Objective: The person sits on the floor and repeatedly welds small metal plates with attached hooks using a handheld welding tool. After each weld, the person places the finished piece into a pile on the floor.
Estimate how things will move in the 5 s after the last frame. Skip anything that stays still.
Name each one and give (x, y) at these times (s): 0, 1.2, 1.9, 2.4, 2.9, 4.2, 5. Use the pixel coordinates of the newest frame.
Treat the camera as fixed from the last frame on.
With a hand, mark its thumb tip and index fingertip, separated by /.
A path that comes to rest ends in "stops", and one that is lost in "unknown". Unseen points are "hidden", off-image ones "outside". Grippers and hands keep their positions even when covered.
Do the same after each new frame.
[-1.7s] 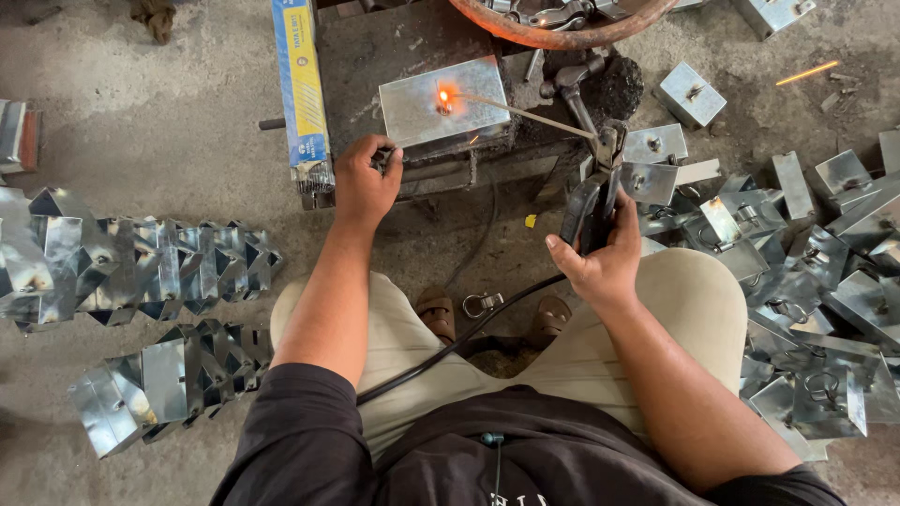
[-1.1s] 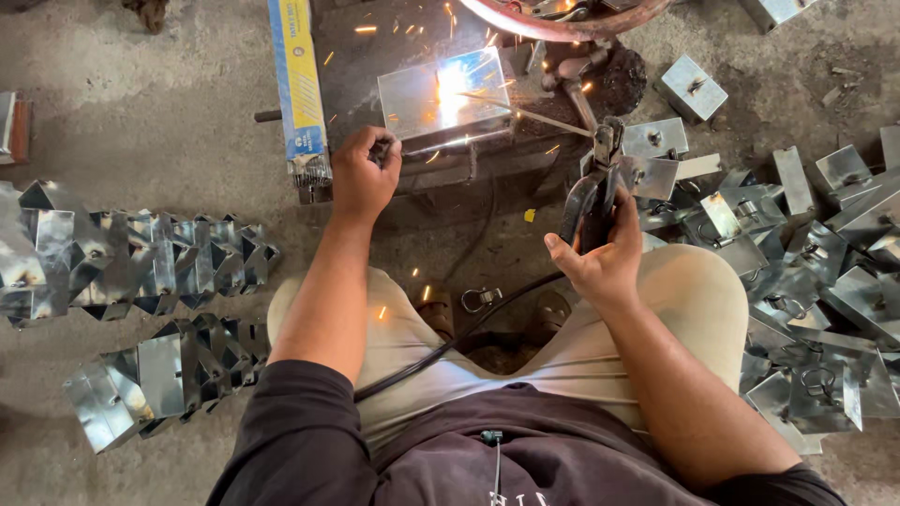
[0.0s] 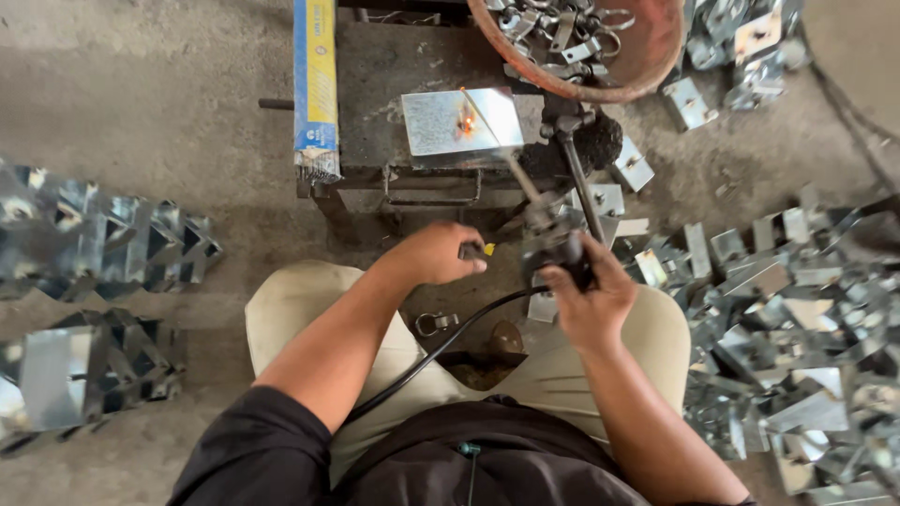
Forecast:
welding electrode holder with rod: (558, 246) (459, 258) (472, 251) (473, 255) (477, 252) (697, 365) (601, 219)
rectangular sheet metal box: (461, 122) (461, 122) (461, 122) (461, 122) (461, 122) (451, 115) (431, 113)
left hand: (482, 269)/(478, 249) (476, 282)/(491, 265) (484, 280)/(503, 262) (479, 281)/(488, 263) (480, 280)/(484, 264) (406, 170)/(392, 74) (361, 162)/(345, 130)
right hand: (544, 272)/(570, 237) (466, 278)/(480, 246) (475, 271)/(492, 237) (476, 272)/(492, 240) (479, 271)/(495, 238) (724, 359)/(690, 343) (554, 233)/(599, 203)

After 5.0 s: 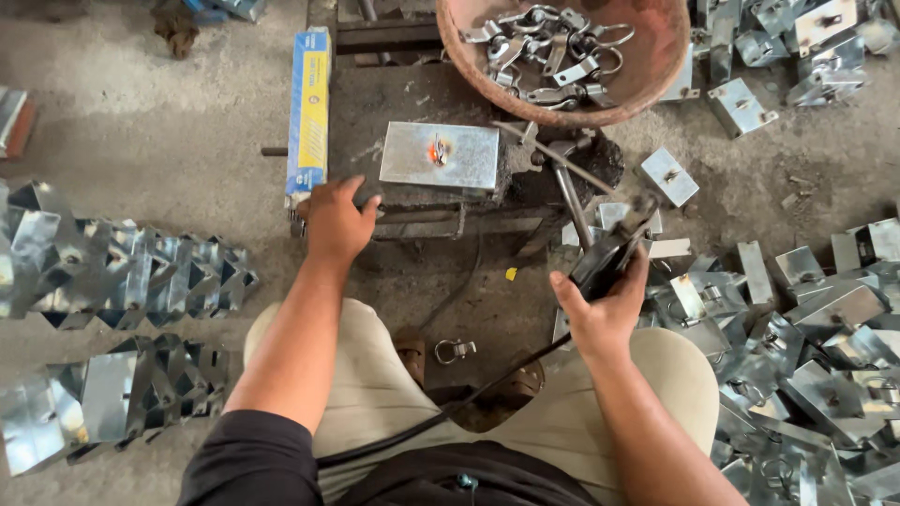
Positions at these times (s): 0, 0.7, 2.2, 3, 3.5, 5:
welding electrode holder with rod: (612, 256) (553, 242) (552, 233) (710, 403) (694, 419) (764, 417)
rectangular sheet metal box: (440, 156) (440, 156) (440, 156) (437, 147) (485, 146) hidden
left hand: (379, 197)/(362, 169) (376, 180)/(372, 176) (372, 176)/(369, 173) (390, 198)/(384, 116) (426, 228)/(461, 157) (286, 258)/(268, 246)
right hand: (559, 271)/(612, 237) (513, 269)/(553, 230) (520, 262)/(562, 221) (732, 401)/(692, 397) (687, 426)/(644, 419) (643, 249)/(643, 243)

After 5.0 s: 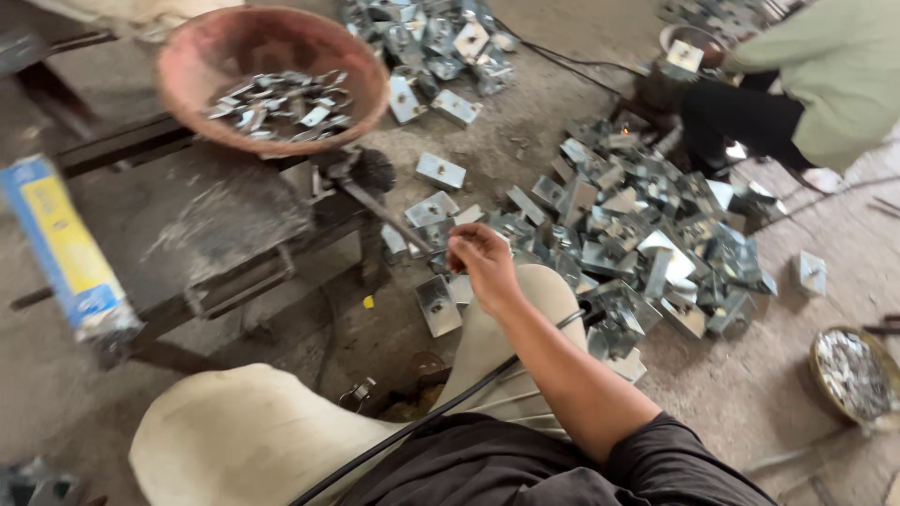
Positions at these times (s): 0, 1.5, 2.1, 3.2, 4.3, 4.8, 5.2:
rectangular sheet metal box: hidden outside (273, 270) (275, 276) (273, 281) (275, 294) (278, 290)
metal ring hook with clip: hidden hidden hidden hidden (332, 136) (254, 273) (255, 270)
left hand: (139, 461)/(107, 464) outside (239, 323)/(242, 283) (295, 280)/(280, 254) (342, 141)/(332, 147) (226, 250)/(231, 258) (230, 246)/(220, 246)
right hand: (461, 240)/(459, 236) (366, 262)/(364, 258) (372, 252)/(368, 248) (327, 301)/(325, 285) (357, 232)/(376, 202) (372, 244)/(379, 214) (412, 234)/(421, 222)

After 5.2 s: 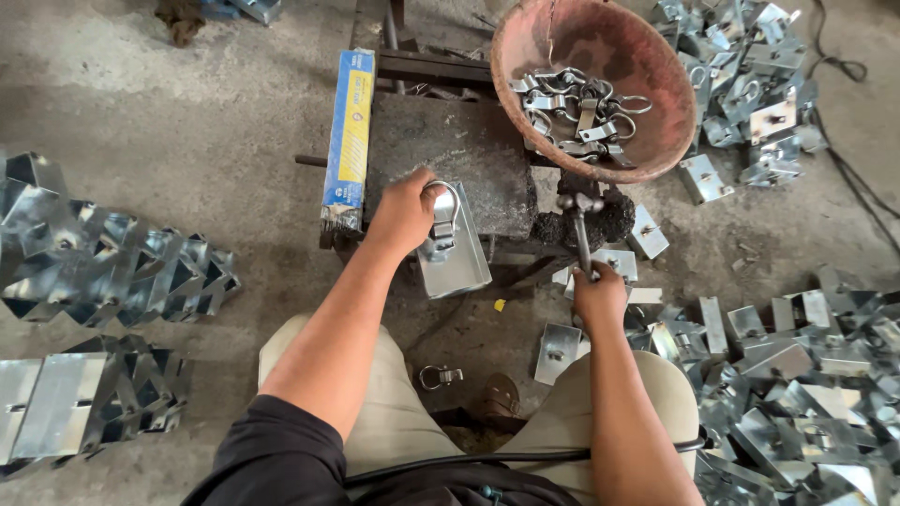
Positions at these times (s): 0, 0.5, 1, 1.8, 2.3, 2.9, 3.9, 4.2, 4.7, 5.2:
welding electrode holder with rod: hidden hidden hidden hidden hidden hidden hidden (712, 402) (692, 280) (564, 277)
rectangular sheet metal box: (451, 246) (444, 240) (461, 246) (463, 260) (456, 189) (445, 188) stops
ball-peen hammer: (582, 239) (812, 287) (499, 273) (589, 255) (588, 255) (588, 257) (594, 262) stops
metal ring hook with clip: (443, 215) (444, 205) (455, 234) (458, 241) (464, 154) hidden hidden hidden hidden hidden
left hand: (441, 184)/(433, 177) (448, 179)/(439, 177) (457, 187)/(444, 187) (454, 226)/(450, 199) (449, 223)/(453, 206) (445, 177)/(441, 170) (449, 170)/(440, 163) (436, 168)/(435, 162) (436, 173)/(435, 166) (429, 174)/(428, 168)
right hand: (576, 269)/(589, 264) (755, 277)/(737, 260) (530, 307)/(526, 302) (589, 292)/(601, 277) (574, 287)/(588, 280) (587, 293)/(597, 273) (691, 402)/(688, 429) (734, 398)/(710, 390) (717, 278)/(696, 270) (525, 293)/(561, 273)

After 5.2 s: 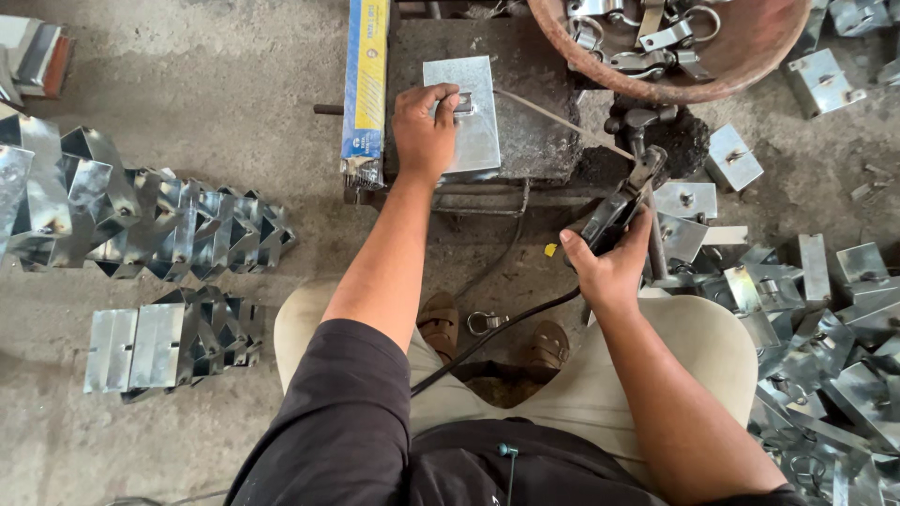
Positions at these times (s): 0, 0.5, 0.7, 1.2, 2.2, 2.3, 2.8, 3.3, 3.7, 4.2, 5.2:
welding electrode holder with rod: (616, 211) (607, 213) (607, 215) (604, 217) (602, 214) (602, 214) (601, 214) (603, 213) (605, 212) (606, 211) (598, 203)
right hand: (566, 232)/(613, 206) (558, 239)/(605, 205) (558, 239)/(604, 206) (556, 239)/(600, 210) (556, 239)/(597, 212) (556, 239)/(597, 213) (553, 238)/(597, 210) (557, 239)/(600, 207) (558, 237)/(604, 205) (557, 233)/(601, 204) (553, 232)/(591, 203)

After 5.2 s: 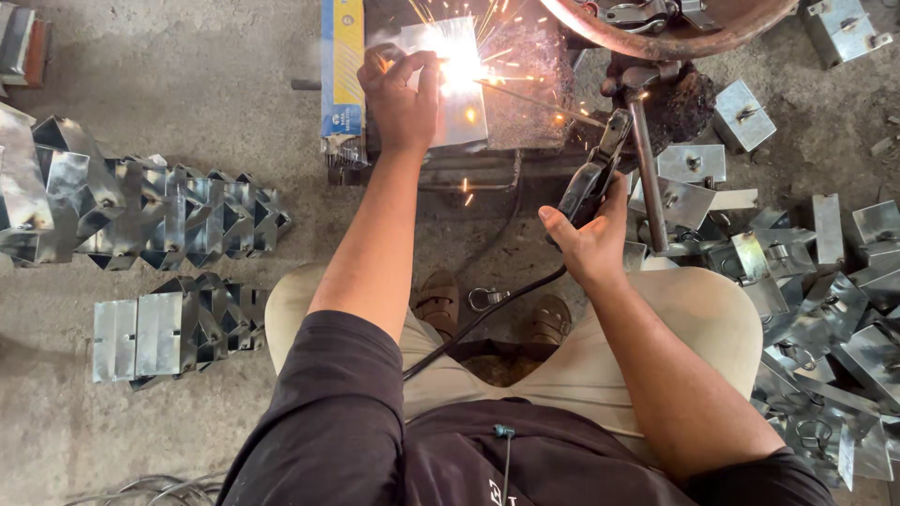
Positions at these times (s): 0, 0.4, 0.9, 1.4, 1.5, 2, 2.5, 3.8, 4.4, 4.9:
welding electrode holder with rod: (591, 180) (624, 176) (628, 179) (640, 191) (636, 189) (635, 187) (637, 179) (604, 182) stops
rectangular sheet metal box: (444, 83) (444, 83) (427, 110) (419, 105) (419, 115) (430, 106) (461, 116) (457, 102) stops
metal ring hook with clip: hidden hidden hidden (428, 104) (420, 112) (425, 123) hidden hidden hidden hidden
small metal tab: (443, 75) (440, 74) (429, 90) hidden hidden hidden (462, 108) hidden hidden hidden
left hand: (436, 68)/(433, 61) (431, 67)/(422, 51) (490, 158)/(404, 128) (370, 164)/(426, 141) (373, 179)/(452, 157) (382, 172)/(460, 151) (417, 170)/(399, 79) (416, 157)/(395, 81) stops
right hand: (545, 212)/(584, 179) (578, 194)/(619, 169) (605, 187)/(626, 162) (640, 192)/(648, 174) (637, 185)/(647, 170) (638, 177)/(645, 168) (609, 175)/(629, 164) (581, 188)/(601, 155) stops

